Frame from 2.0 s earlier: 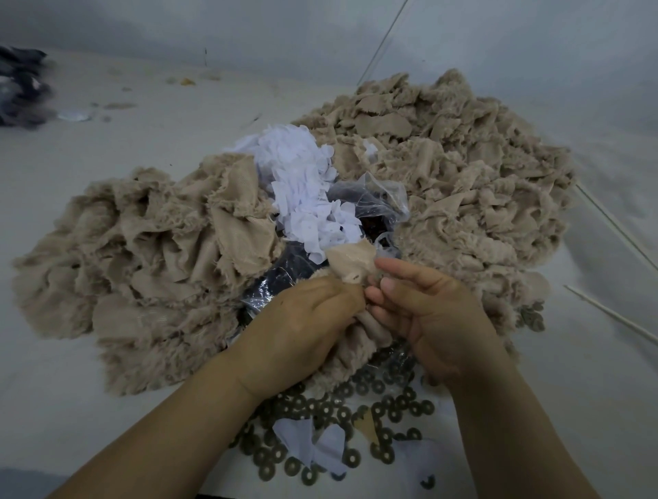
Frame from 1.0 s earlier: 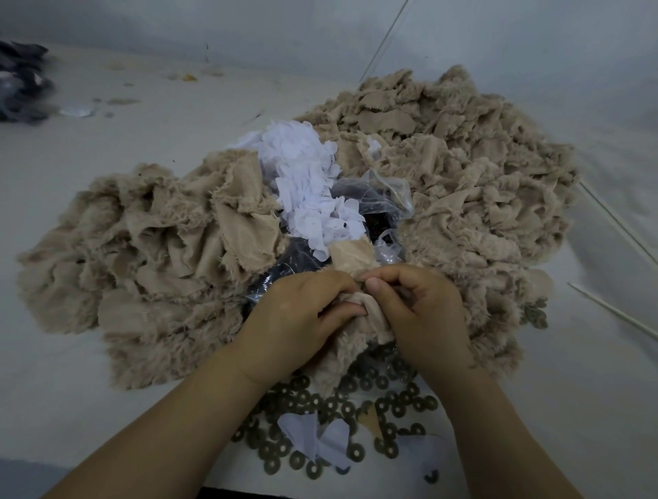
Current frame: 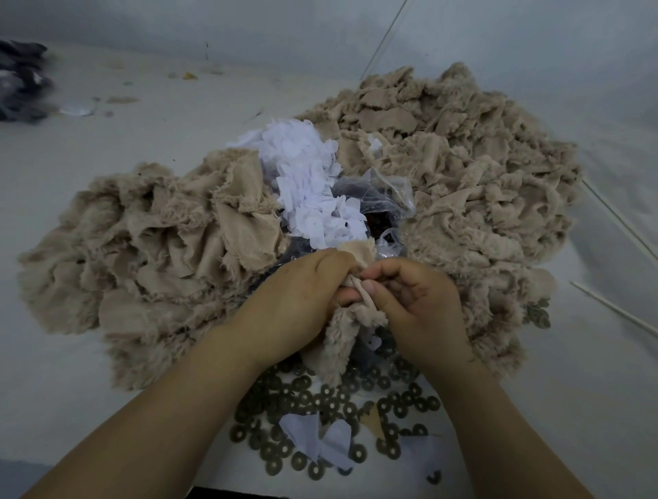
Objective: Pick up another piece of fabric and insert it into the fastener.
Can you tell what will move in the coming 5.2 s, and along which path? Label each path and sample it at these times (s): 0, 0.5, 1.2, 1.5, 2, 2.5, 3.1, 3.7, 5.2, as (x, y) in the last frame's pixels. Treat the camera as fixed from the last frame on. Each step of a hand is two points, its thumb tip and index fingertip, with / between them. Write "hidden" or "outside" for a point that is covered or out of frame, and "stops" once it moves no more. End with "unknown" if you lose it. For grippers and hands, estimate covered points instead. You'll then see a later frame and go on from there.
beige plush fabric piece: (347, 314) (349, 312) (352, 312) (356, 304) (361, 305) (357, 308) (319, 286) (317, 289) (351, 298)
left hand: (362, 284)/(352, 271) (346, 276)/(346, 275) (357, 274)/(353, 268) (355, 263)/(344, 252) (350, 277)/(334, 285) (349, 271)/(343, 290) (292, 248)/(296, 262) (291, 251)/(294, 268) (340, 280)/(339, 284)
right hand: (364, 281)/(362, 272) (362, 277)/(361, 273) (368, 277)/(363, 281) (382, 280)/(390, 320) (384, 269)/(349, 270) (362, 277)/(342, 276) (366, 311)/(351, 306) (409, 304)/(398, 299) (350, 296)/(346, 272)

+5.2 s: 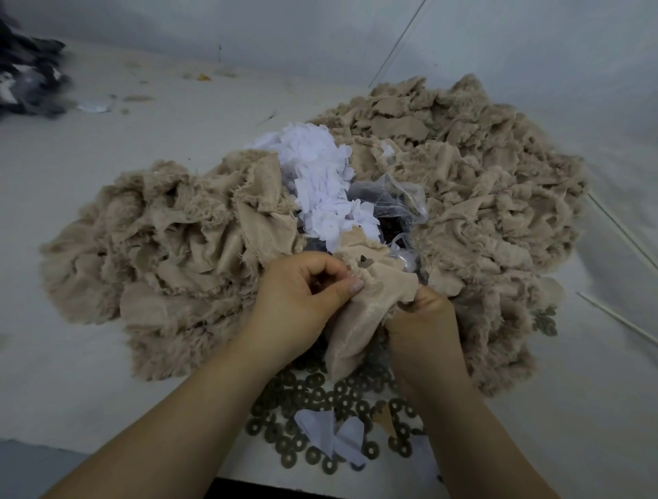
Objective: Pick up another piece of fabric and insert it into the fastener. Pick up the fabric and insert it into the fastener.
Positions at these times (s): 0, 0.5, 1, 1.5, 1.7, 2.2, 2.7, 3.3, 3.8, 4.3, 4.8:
beige plush fabric piece: (367, 298) (368, 305) (369, 305) (370, 301) (372, 303) (371, 302) (374, 297) (370, 309) (367, 300) (355, 309) (342, 315)
left hand: (358, 280)/(358, 284) (364, 281)/(360, 286) (356, 277)/(356, 287) (360, 269)/(357, 283) (361, 269)/(361, 282) (352, 274)/(348, 284) (355, 409)/(368, 387) (335, 310)/(345, 317) (331, 225)/(345, 225) (333, 205)/(333, 219) (349, 209)/(356, 206)
right hand: (365, 297)/(362, 273) (373, 279)/(358, 283) (373, 282)/(370, 272) (374, 276)/(370, 275) (374, 281)/(371, 271) (375, 280)/(372, 268) (389, 261)/(411, 236) (375, 286)/(372, 260) (373, 286)/(362, 262) (358, 283)/(371, 285) (339, 289)/(323, 264)

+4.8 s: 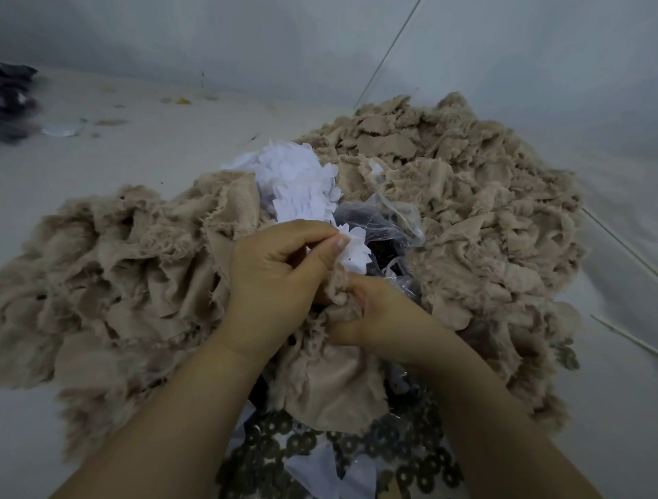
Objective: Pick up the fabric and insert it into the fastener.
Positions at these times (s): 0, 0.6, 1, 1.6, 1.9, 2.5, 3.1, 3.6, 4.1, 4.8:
beige plush fabric piece: (334, 360) (372, 362) (361, 350) (342, 349) (345, 345) (349, 343) (351, 350) (360, 352) (364, 348) (366, 350)
white fabric strip with holes: (337, 243) (360, 277) (353, 261) (357, 279) (355, 278) (339, 258) (348, 288) (382, 293) (381, 298) (381, 309)
left hand: (337, 234)/(345, 231) (395, 303)/(399, 300) (368, 279)/(333, 262) (325, 260)/(338, 268) (328, 264)/(343, 263) (346, 266)/(361, 261) (357, 303)/(347, 305) (359, 288)/(360, 300) (363, 294)/(354, 306) (360, 297)/(353, 303)
right hand: (329, 328)/(310, 299) (364, 305)/(369, 269) (353, 295)/(369, 256) (350, 302)/(364, 230) (355, 298)/(351, 266) (362, 298)/(364, 253) (357, 301)/(349, 281) (360, 295)/(365, 308) (362, 300)/(361, 282) (360, 304)/(360, 287)

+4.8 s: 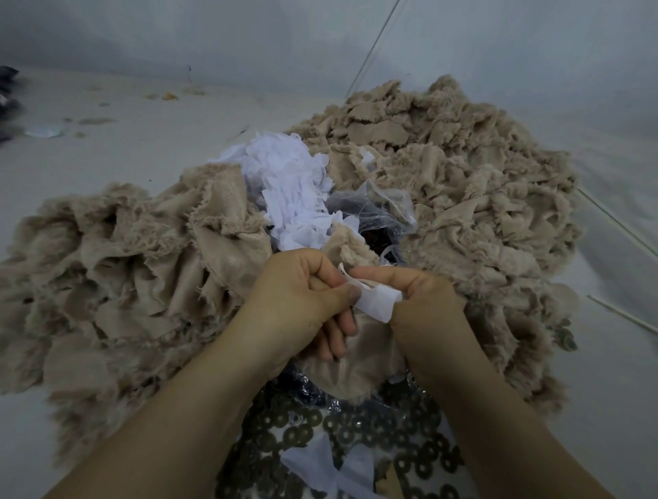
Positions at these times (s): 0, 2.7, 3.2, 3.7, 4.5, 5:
beige plush fabric piece: (360, 340) hidden (365, 306) (365, 309) (364, 308) (368, 317)
white fabric strip with holes: (374, 297) hidden (375, 268) (376, 272) (375, 272) (386, 287)
right hand: (352, 294)/(352, 276) (412, 398)/(413, 386) (399, 387)/(449, 427) (390, 379)/(382, 375) (409, 359)/(399, 367) (381, 242)/(379, 226)

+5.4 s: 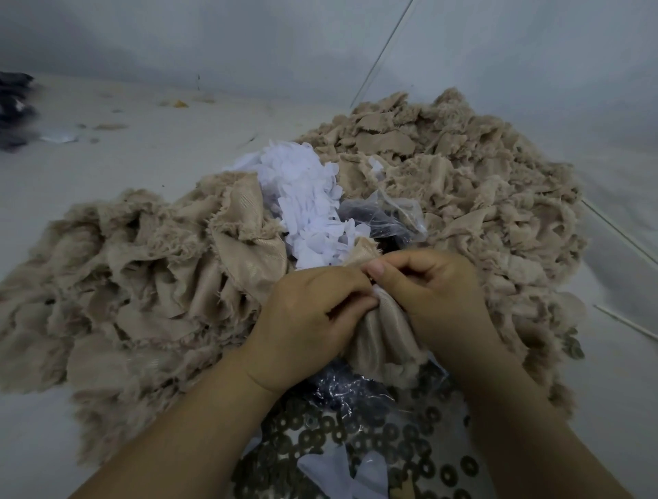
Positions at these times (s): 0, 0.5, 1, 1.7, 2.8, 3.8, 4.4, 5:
white fabric strip with holes: (384, 290) (364, 285) (361, 282) hidden (332, 365) (342, 338) (346, 336) (342, 319)
left hand: (371, 285)/(367, 283) (373, 282)/(367, 262) (367, 282)/(361, 274) (358, 275)/(350, 278) (360, 283)/(356, 294) (342, 270)/(331, 304) (349, 262)/(346, 270) (356, 283)/(360, 286)
right hand: (370, 264)/(364, 267) (378, 272)/(366, 257) (373, 277)/(366, 259) (375, 271)/(366, 267) (384, 265)/(357, 282) (386, 267)/(354, 272) stops

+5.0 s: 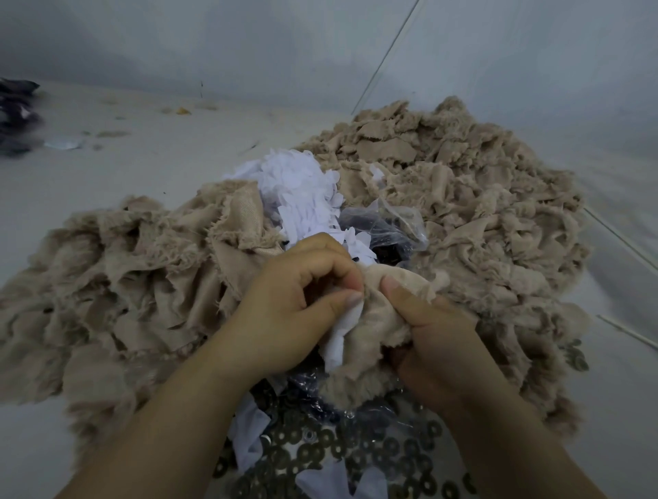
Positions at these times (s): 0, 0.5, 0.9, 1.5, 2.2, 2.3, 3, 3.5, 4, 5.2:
beige plush fabric piece: (376, 331) (373, 328) (374, 329) (374, 333) (356, 355) (355, 355) (366, 344) (384, 336) (387, 325) (391, 320)
white fabric strip with holes: (341, 331) (348, 320) (348, 356) (341, 340) (336, 339) (336, 339) (372, 320) (376, 330) (374, 324) (360, 325)
left hand: (356, 295)/(360, 298) (363, 276)/(359, 267) (348, 264)/(351, 259) (326, 349)/(352, 350) (311, 334)/(334, 330) (312, 333)/(335, 324) (327, 334)/(347, 341) (375, 307)/(370, 319) (364, 303)/(353, 285) (350, 287)/(358, 303)
right hand: (386, 278)/(355, 279) (370, 286)/(346, 281) (371, 284)/(351, 288) (382, 283)/(368, 290) (363, 330)/(338, 313) (365, 330)/(342, 317) (390, 292)/(395, 302) (415, 267)/(419, 319) (377, 300)/(396, 316) (370, 284)/(359, 322)

